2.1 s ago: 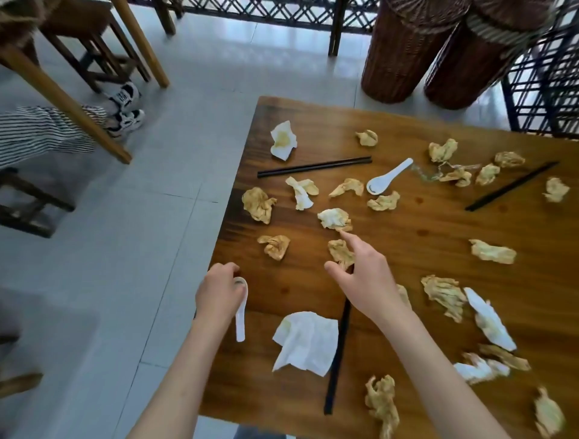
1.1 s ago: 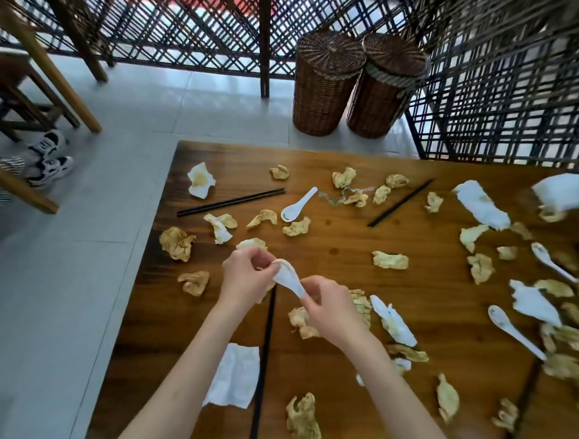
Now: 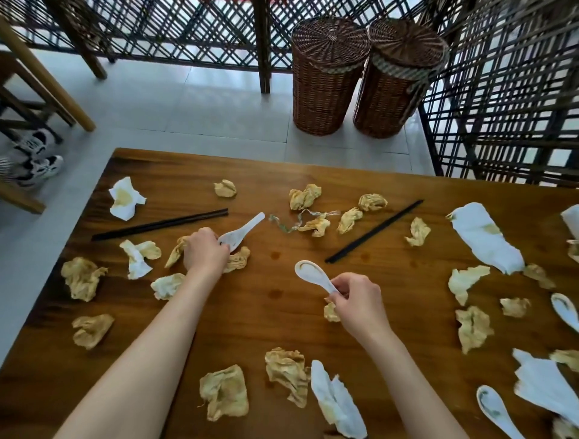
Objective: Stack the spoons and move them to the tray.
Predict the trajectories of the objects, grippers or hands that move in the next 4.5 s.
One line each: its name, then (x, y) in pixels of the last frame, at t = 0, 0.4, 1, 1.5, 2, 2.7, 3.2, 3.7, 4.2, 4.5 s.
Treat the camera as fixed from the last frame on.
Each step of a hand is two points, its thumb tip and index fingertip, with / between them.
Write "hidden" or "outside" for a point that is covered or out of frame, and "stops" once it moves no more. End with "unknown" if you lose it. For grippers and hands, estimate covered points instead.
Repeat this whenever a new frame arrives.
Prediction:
white ceramic spoon: (316, 276) (323, 277) (350, 325) (403, 383) (508, 410) outside outside outside outside outside
white ceramic spoon: (240, 234) (259, 237) (329, 308) (403, 353) (505, 408) outside outside outside outside outside
white ceramic spoon: (498, 413) (498, 413) (498, 413) (498, 413) (498, 413) (498, 413) (498, 413) (498, 413) (492, 418) (535, 403)
left hand: (226, 243)/(215, 240) (236, 230)/(232, 231) (316, 298)/(317, 297) (375, 332)/(383, 331) (485, 397)/(481, 392) outside outside (494, 407)/(478, 388) (481, 388)/(475, 384) (519, 388)/(514, 389)
right hand: (328, 290)/(326, 279) (339, 290)/(335, 282) (366, 337)/(375, 341) (432, 374)/(446, 385) (535, 402)/(546, 411) outside outside outside outside outside

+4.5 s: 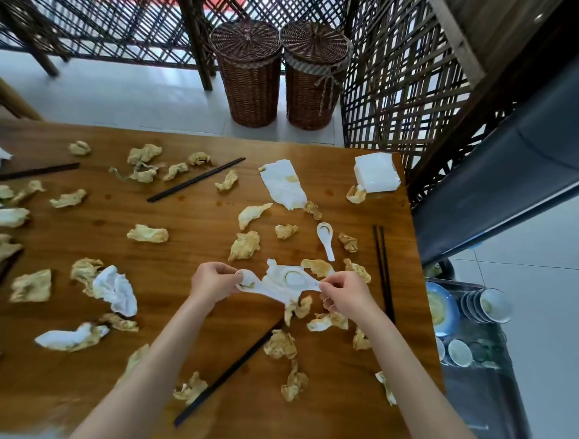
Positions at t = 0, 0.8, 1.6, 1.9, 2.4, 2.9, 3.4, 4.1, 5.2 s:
white ceramic spoon: (300, 281) (300, 265) (300, 276) (313, 287) (344, 270) (370, 266) (368, 261) (343, 264) (388, 318)
white ceramic spoon: (300, 281) (300, 265) (300, 276) (313, 287) (344, 270) (370, 266) (368, 261) (343, 264) (388, 318)
white ceramic spoon: (259, 286) (281, 267) (297, 277) (311, 288) (345, 269) (371, 265) (369, 260) (344, 264) (390, 319)
white ceramic spoon: (326, 240) (326, 240) (326, 240) (326, 240) (326, 240) (324, 243) (326, 247) (336, 265) (387, 316)
left hand: (244, 274)/(240, 274) (273, 263)/(269, 262) (281, 273)/(279, 269) (297, 282)/(295, 279) (327, 255)/(328, 255) (322, 221)/(324, 216) (316, 229)/(315, 229) (324, 259)/(326, 253) (370, 309)/(375, 303)
right hand: (321, 282)/(318, 285) (316, 265)/(317, 265) (318, 274)/(321, 273) (330, 284)/(331, 276) (362, 276)/(360, 272) (387, 275)/(387, 271) (385, 269)/(385, 266) (365, 270)/(363, 264) (412, 326)/(424, 320)

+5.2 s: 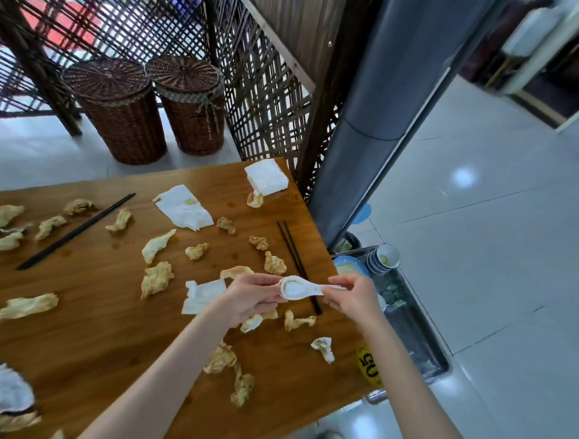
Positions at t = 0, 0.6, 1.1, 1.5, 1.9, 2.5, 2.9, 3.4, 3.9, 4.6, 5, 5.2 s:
white ceramic spoon: (301, 289) (399, 315) (433, 317) (438, 337) (405, 347) (362, 331) (357, 329) (358, 327) (359, 326) (365, 327) stops
white ceramic spoon: (301, 289) (399, 315) (433, 317) (438, 337) (405, 347) (362, 331) (357, 329) (358, 327) (359, 326) (365, 327) stops
white ceramic spoon: (301, 289) (399, 315) (433, 317) (438, 337) (405, 347) (362, 331) (357, 329) (358, 327) (359, 326) (365, 327) stops
white ceramic spoon: (301, 289) (399, 315) (432, 317) (438, 337) (405, 347) (362, 331) (357, 329) (358, 327) (359, 326) (365, 327) stops
left hand: (284, 287)/(288, 281) (382, 311)/(387, 307) (418, 313)/(418, 308) (427, 338)/(426, 333) (393, 348)/(393, 344) (355, 331)/(346, 329) (348, 327)/(341, 327) (350, 327)/(342, 326) (351, 328)/(343, 327) (368, 334)/(358, 329) (420, 341)/(404, 333) (447, 363)/(420, 348)
right hand: (320, 288)/(328, 280) (415, 319)/(422, 317) (447, 320)/(450, 319) (452, 336)/(451, 335) (416, 346)/(419, 346) (369, 330)/(373, 326) (365, 326)/(368, 324) (370, 322)/(371, 320) (370, 322)/(371, 320) (389, 317)/(392, 312) (428, 317)/(425, 305) (457, 334)/(439, 308)

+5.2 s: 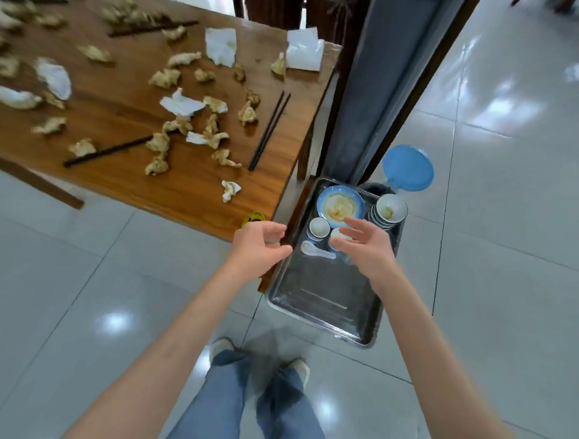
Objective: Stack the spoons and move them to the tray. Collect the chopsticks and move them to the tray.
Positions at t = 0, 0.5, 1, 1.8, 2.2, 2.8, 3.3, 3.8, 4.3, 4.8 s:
pair of black chopsticks: (269, 130) (269, 130) (269, 130) (269, 130) (272, 136) (274, 135) (269, 126) (222, 98) (211, 104) (208, 101)
pair of black chopsticks: (109, 150) (109, 150) (109, 150) (109, 150) (109, 150) (109, 150) (109, 150) (155, 130) (160, 133) (139, 99)
left hand: (292, 245)/(285, 223) (151, 189)/(144, 162) (135, 129)/(139, 114) (210, 94)/(216, 88) (201, 97)/(207, 91) (179, 97)/(184, 92) (155, 98)/(162, 96) (145, 129)/(146, 132) (149, 135)/(148, 132) (134, 102)/(138, 102)
right hand: (327, 234)/(342, 216) (207, 177)/(230, 154) (181, 136)/(205, 127) (255, 141)/(265, 140) (263, 149)/(265, 149) (262, 144)/(271, 148) (257, 132)/(256, 136) (203, 108)/(195, 105) (193, 114)/(185, 110) (189, 111)/(183, 109)

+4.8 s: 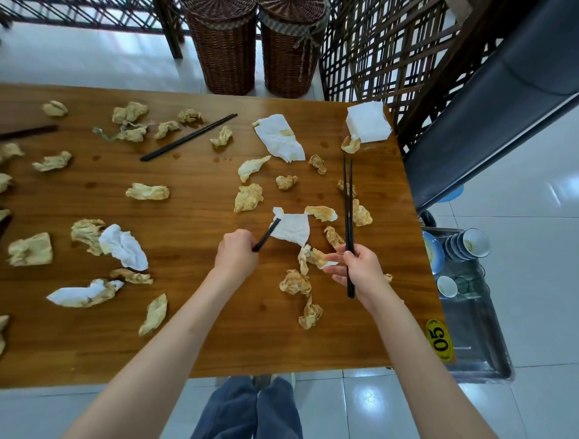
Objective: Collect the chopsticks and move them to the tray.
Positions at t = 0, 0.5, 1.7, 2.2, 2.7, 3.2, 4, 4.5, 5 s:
pair of black chopsticks: (349, 226) (302, 223) (270, 239) (224, 191) (222, 148) (227, 142) (244, 149) (245, 148) (192, 131)
pair of black chopsticks: (259, 244) (259, 242) (265, 239) (225, 196) (230, 158) (234, 153) (250, 160) (251, 158) (200, 142)
pair of black chopsticks: (189, 137) (189, 137) (189, 137) (189, 137) (189, 137) (193, 139) (193, 143) (202, 119) (157, 130)
left hand: (254, 249)/(256, 247) (247, 208)/(238, 202) (247, 208)/(233, 203) (204, 163)/(194, 158) (193, 129)/(192, 127) (196, 136)/(193, 133) (196, 134)/(199, 132) (190, 120)/(194, 117) (156, 115)/(155, 110)
right hand: (346, 249)/(336, 248) (306, 254)/(292, 254) (279, 270)/(268, 269) (231, 217)/(223, 221) (220, 171)/(212, 171) (222, 163)/(216, 162) (240, 171)/(233, 170) (241, 172)/(233, 169) (188, 160)/(181, 160)

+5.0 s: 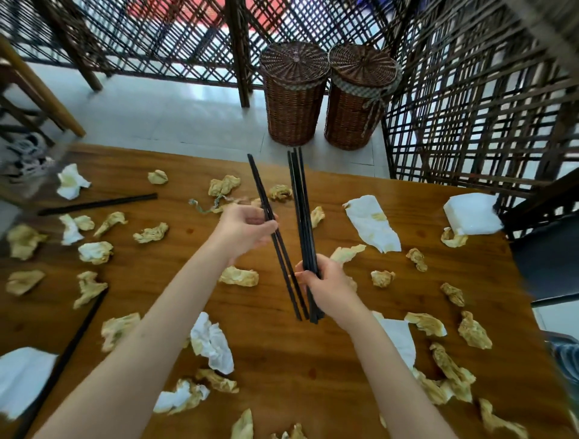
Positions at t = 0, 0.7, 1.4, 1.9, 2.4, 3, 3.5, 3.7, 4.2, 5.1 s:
pair of black chopsticks: (307, 235) (266, 258) (199, 276) (121, 293) (123, 330) (133, 338) (119, 327) (101, 325) (88, 334) (87, 305)
pair of black chopsticks: (304, 237) (263, 259) (197, 276) (119, 293) (121, 330) (132, 337) (117, 327) (99, 325) (84, 335) (84, 306)
pair of black chopsticks: (278, 239) (258, 262) (193, 278) (115, 294) (118, 331) (128, 338) (113, 328) (94, 326) (79, 337) (80, 308)
pair of black chopsticks: (61, 364) (61, 364) (61, 364) (61, 364) (80, 367) (82, 368) (64, 325) (59, 330) (68, 341) (82, 310)
left hand: (277, 222)/(278, 217) (251, 242)/(247, 237) (186, 257)/(182, 253) (94, 308)/(73, 308) (102, 316)/(99, 308) (101, 314)/(103, 305) (66, 272)/(67, 268) (46, 271)/(65, 259) (55, 276)/(55, 265) (68, 255)/(68, 248)
right hand: (300, 267)/(294, 268) (273, 296)/(258, 287) (208, 309)/(198, 315) (115, 328)/(105, 330) (113, 364)/(101, 362) (122, 375)/(112, 370) (111, 363)/(99, 360) (95, 364)/(79, 362) (83, 373)/(72, 360) (85, 347)/(70, 351)

